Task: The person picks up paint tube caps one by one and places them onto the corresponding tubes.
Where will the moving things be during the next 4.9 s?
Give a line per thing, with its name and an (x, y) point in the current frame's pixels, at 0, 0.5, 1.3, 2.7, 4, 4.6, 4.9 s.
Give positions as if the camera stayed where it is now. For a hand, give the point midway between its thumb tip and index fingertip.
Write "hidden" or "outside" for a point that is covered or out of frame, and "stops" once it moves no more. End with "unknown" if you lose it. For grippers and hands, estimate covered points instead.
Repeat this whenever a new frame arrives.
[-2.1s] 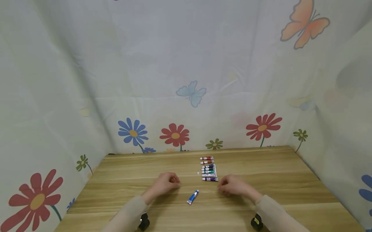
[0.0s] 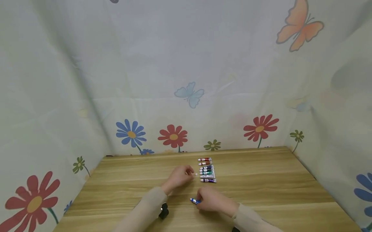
blue paint tube: (196, 202) (205, 201) (215, 166) (210, 169) (206, 177) (204, 184) (204, 183)
small white tube cap: (196, 174) (197, 174) (190, 151) (191, 159) (197, 174) (198, 180) (198, 178)
left hand: (189, 174) (194, 174) (187, 150) (189, 160) (195, 173) (195, 179) (195, 179)
right hand: (195, 202) (204, 201) (210, 167) (207, 172) (202, 179) (202, 185) (201, 183)

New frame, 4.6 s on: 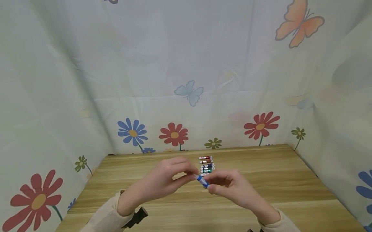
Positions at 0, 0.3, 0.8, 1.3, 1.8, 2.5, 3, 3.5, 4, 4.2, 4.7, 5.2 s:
blue paint tube: (203, 181) (203, 179) (203, 179) (202, 180) (201, 173) (199, 178) (202, 180) (204, 182) (204, 181) (203, 175) (204, 171) (207, 166)
small white tube cap: (196, 176) (196, 174) (196, 175) (194, 174) (190, 168) (189, 172) (192, 175) (193, 178) (193, 172) (192, 170) (194, 170) (198, 166)
left hand: (194, 176) (194, 175) (193, 175) (192, 174) (188, 168) (187, 173) (189, 174) (191, 177) (191, 175) (190, 170) (193, 168) (196, 164)
right hand: (201, 181) (200, 180) (201, 178) (199, 176) (200, 177) (199, 180) (203, 181) (205, 184) (204, 181) (204, 175) (206, 168) (210, 163)

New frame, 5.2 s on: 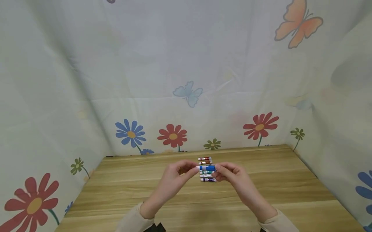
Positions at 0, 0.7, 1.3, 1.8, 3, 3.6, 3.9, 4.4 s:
blue paint tube: (208, 168) (208, 170) (209, 176) (209, 181) (209, 184) stops
small white tube cap: (198, 168) (200, 171) (202, 177) (201, 181) (202, 184) stops
left hand: (196, 166) (198, 169) (198, 175) (198, 180) stops
right hand: (210, 165) (210, 166) (211, 171) (210, 177) (210, 182) stops

